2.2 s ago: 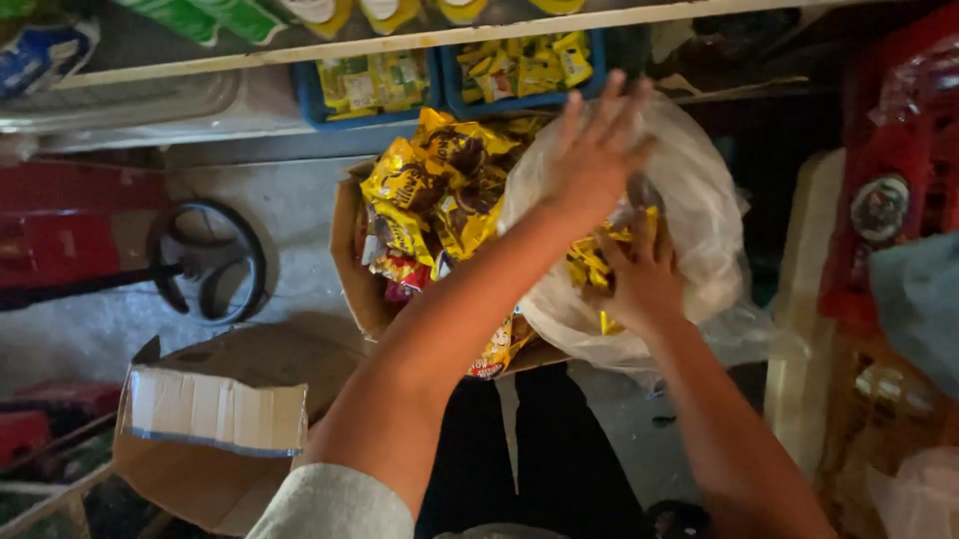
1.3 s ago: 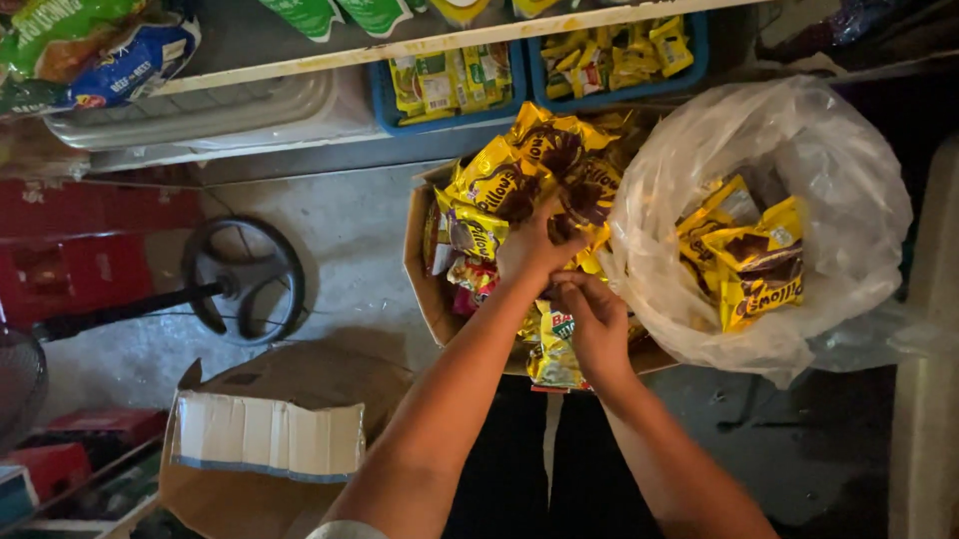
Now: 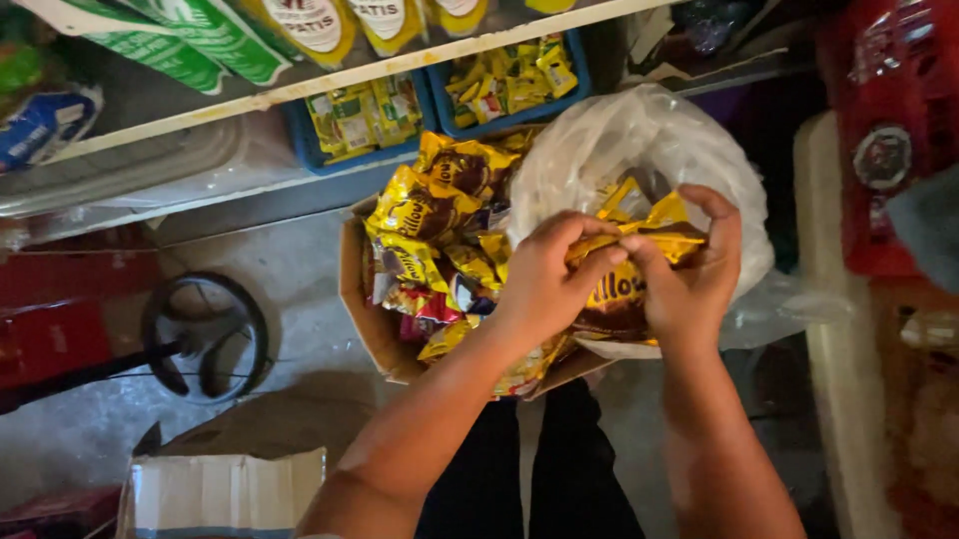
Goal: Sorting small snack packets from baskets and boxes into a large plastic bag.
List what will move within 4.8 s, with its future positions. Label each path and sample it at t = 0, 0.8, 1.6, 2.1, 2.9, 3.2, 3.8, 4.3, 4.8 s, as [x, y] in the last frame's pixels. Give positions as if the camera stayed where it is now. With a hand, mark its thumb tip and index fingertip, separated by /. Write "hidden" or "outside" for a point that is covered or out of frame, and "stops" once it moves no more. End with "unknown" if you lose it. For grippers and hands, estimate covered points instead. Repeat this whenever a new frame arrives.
large translucent plastic bag: [641, 210] [641, 210] [641, 210] [641, 210] [641, 210] [664, 225] stops
yellow Pillows snack packet: [626, 281] [647, 200] [582, 208] stops
yellow Pillows snack packet: hidden hidden [476, 268] [492, 294] [645, 212] [638, 224] [649, 222] [621, 224] [621, 224]
yellow Pillows snack packet: hidden hidden hidden hidden hidden hidden hidden [512, 266] [449, 273]
left hand: [622, 252]/[606, 231] [582, 215]/[596, 188] [450, 264]/[453, 250] [482, 258]/[469, 248] [647, 259]/[636, 185] [652, 270]/[640, 196] [601, 269]/[602, 220] [522, 275]/[488, 235] [430, 276]/[410, 251]
right hand: [626, 240]/[680, 200] [593, 247]/[597, 193] [548, 277]/[556, 231] [488, 318]/[516, 273] [655, 229]/[687, 208] [690, 208]/[716, 185] [633, 239]/[658, 195] [553, 291]/[561, 253] [484, 320]/[492, 284]

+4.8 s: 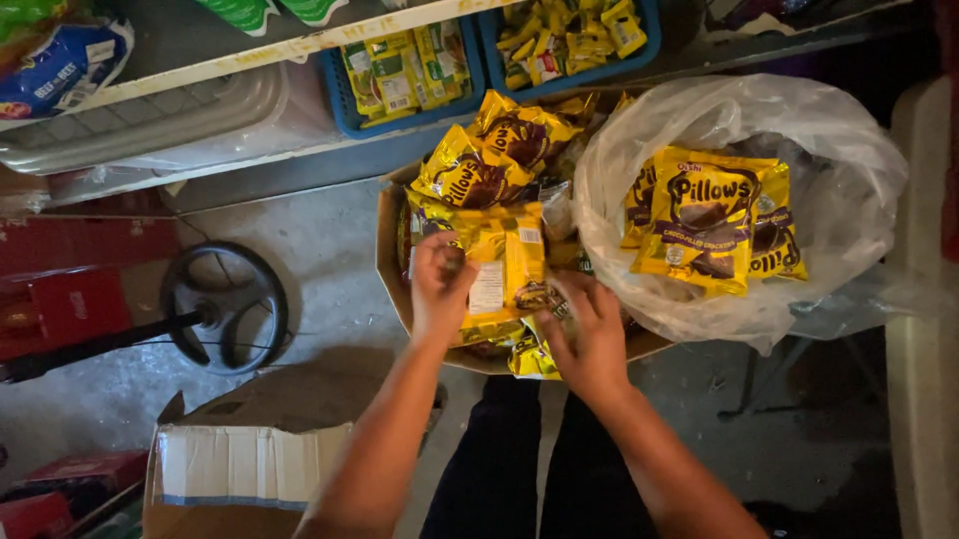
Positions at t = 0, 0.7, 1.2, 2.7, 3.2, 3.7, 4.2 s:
large translucent plastic bag: [739, 210] [739, 210] [739, 210] [767, 256] [737, 237] [699, 243] [718, 200]
yellow Pillows snack packet: [498, 264] [669, 276] [775, 181] hidden hidden hidden hidden
left hand: [477, 266]/[455, 238] [652, 287]/[618, 209] [762, 232]/[783, 181] [626, 172]/[626, 150] [585, 139]/[564, 92] [673, 316]/[682, 247] [634, 298]/[650, 273]
right hand: [543, 316]/[554, 278] [705, 272]/[701, 250] [871, 228]/[919, 209] [912, 315]/[935, 288] [900, 321]/outside [692, 290]/[684, 261] [730, 144]/[764, 92]

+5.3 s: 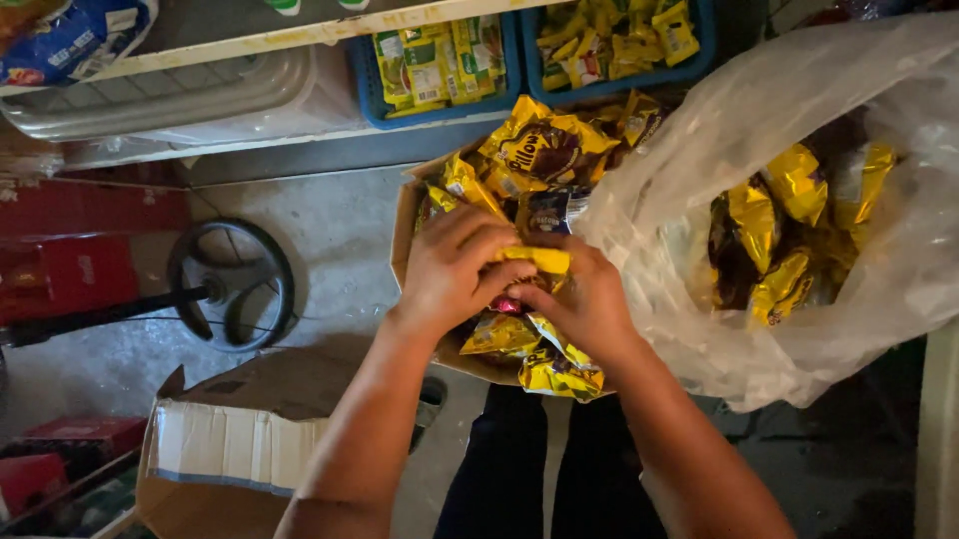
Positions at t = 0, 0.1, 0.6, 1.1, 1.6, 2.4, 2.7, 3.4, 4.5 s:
yellow Pillows snack packet: [527, 264] [523, 269] [792, 261] [836, 225] [811, 233] [791, 239] [791, 239] [791, 239] hidden
yellow Pillows snack packet: [472, 187] [472, 187] [472, 187] [472, 187] [472, 187] [493, 227] [520, 245] [642, 265] [771, 210]
left hand: [531, 266]/[512, 244] [515, 245]/[489, 237] [718, 249]/[696, 149] [731, 261]/[763, 188] [725, 302]/[739, 266] [465, 223]/[446, 208] [473, 232]/[463, 217] [631, 293]/[601, 224] [712, 272]/[742, 220]
right hand: [516, 292]/[536, 229] [507, 293]/[540, 248] [791, 266]/[822, 226] [815, 257]/[903, 208] [750, 285]/[799, 220] [510, 270]/[543, 212] [531, 244]/[541, 224] [670, 306]/[685, 280] [719, 284]/[742, 225]

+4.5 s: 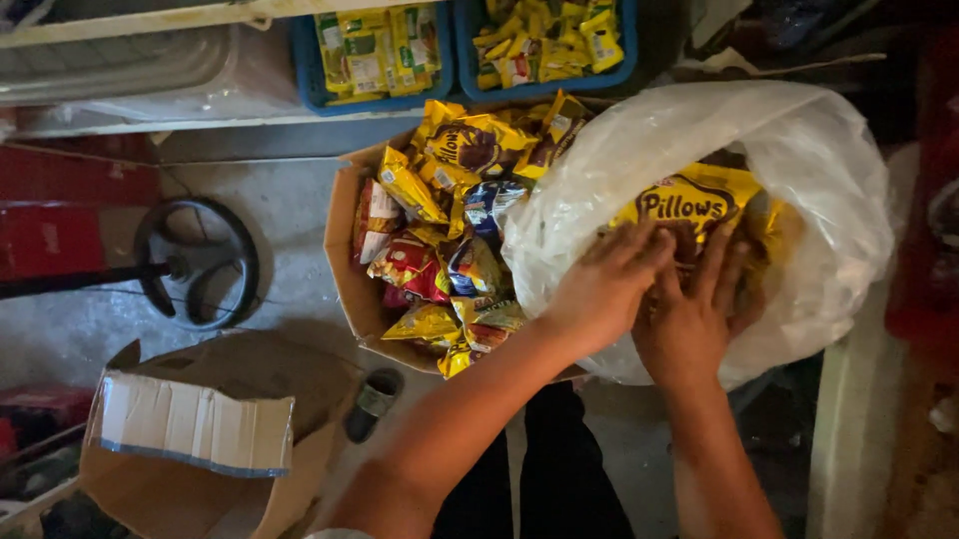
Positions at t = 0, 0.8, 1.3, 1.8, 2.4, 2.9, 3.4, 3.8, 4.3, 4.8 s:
yellow Pillows snack packet: [469, 144] [486, 133] [382, 233] [523, 224] [748, 246] [755, 238] [666, 249] stops
yellow Pillows snack packet: [409, 186] [409, 186] [409, 186] [409, 186] [409, 186] [409, 186] [390, 178] [391, 165] [404, 224] [459, 268]
left hand: [631, 278]/[657, 229] [462, 156]/[440, 140] [367, 197]/[358, 204] [437, 234]/[417, 146] [708, 318]/[756, 256] [706, 311]/[748, 247] [415, 194]/[382, 169] [419, 179]/[367, 152] [388, 234]/[389, 180] [423, 237]/[434, 225]
right hand: [642, 291]/[664, 235] [463, 243]/[477, 193] [373, 267]/[405, 229] [523, 250]/[593, 211] [777, 284]/[849, 265] [717, 288]/[788, 241] [483, 300]/[493, 260] [425, 236]/[435, 196] [417, 230]/[438, 217] [458, 303]/[500, 276]

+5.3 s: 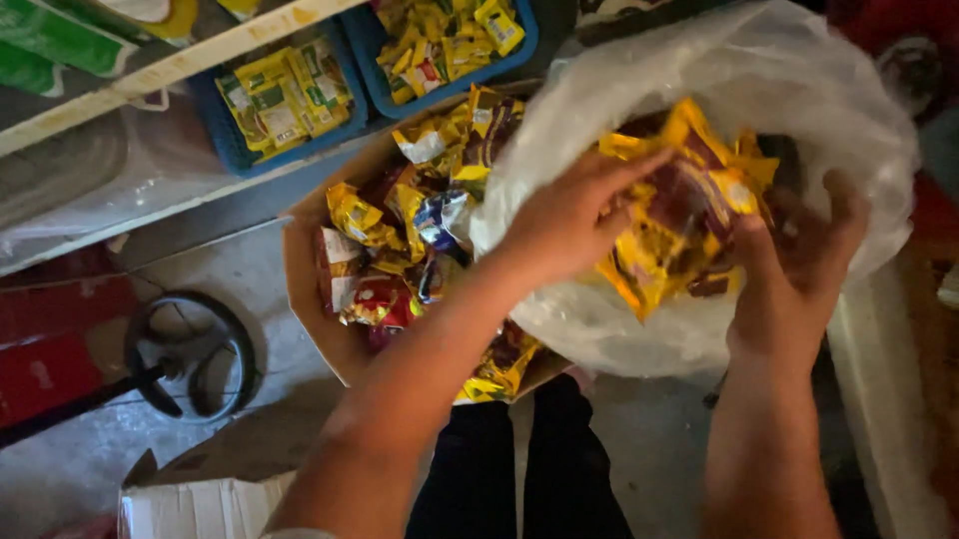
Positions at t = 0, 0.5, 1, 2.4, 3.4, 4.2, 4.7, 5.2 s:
yellow Pillows snack packet: [682, 207] [675, 147] [667, 131] [651, 142] [651, 142] hidden hidden hidden
yellow Pillows snack packet: [360, 217] [360, 217] [360, 217] [380, 244] [522, 258] [682, 157] [632, 156] [543, 195]
left hand: [644, 206]/[677, 139] [597, 139]/[588, 75] [618, 239]/[633, 197] [363, 262]/[361, 252] [508, 314]/[495, 249] [661, 168]/[584, 108] [577, 224]/[549, 184] [401, 224]/[387, 204]
right hand: [754, 217]/[801, 177] [625, 185]/[647, 124] [632, 213]/[636, 156] [408, 277]/[456, 192] [670, 282]/[641, 253] [678, 164]/[776, 83] [584, 201]/[601, 141] [533, 225]/[578, 135]

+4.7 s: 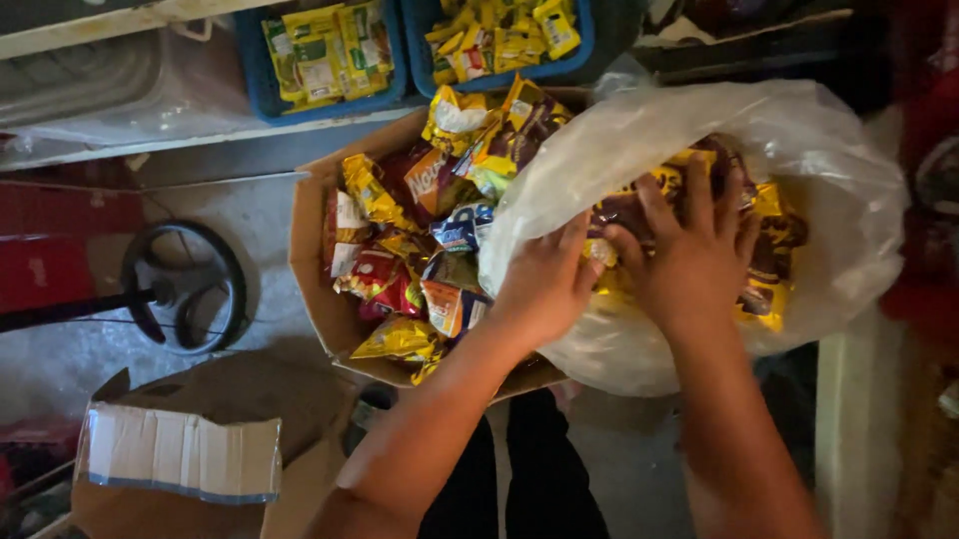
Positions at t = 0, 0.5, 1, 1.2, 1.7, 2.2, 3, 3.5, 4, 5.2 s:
yellow Pillows snack packet: [674, 210] [571, 227] stops
yellow Pillows snack packet: [372, 190] [372, 190] [363, 197] [340, 217] [406, 233] [410, 262] [393, 264] [336, 280] [618, 264] [651, 195]
left hand: [593, 256]/[576, 205] [413, 204]/[404, 180] [365, 220]/[355, 180] [311, 229]/[301, 197] [352, 266]/[326, 180] [350, 221]/[372, 227] [318, 240]/[332, 249] [223, 278]/[261, 292] [516, 215]/[521, 204] [404, 314]/[406, 295]
right hand: [608, 235]/[643, 179] [550, 246]/[621, 166] [404, 291]/[407, 240] [381, 262]/[400, 206] [432, 214]/[439, 200] [418, 238]/[436, 235] [459, 238]/[458, 276] [457, 266]/[438, 286] [709, 290]/[679, 295] [615, 263]/[667, 202]

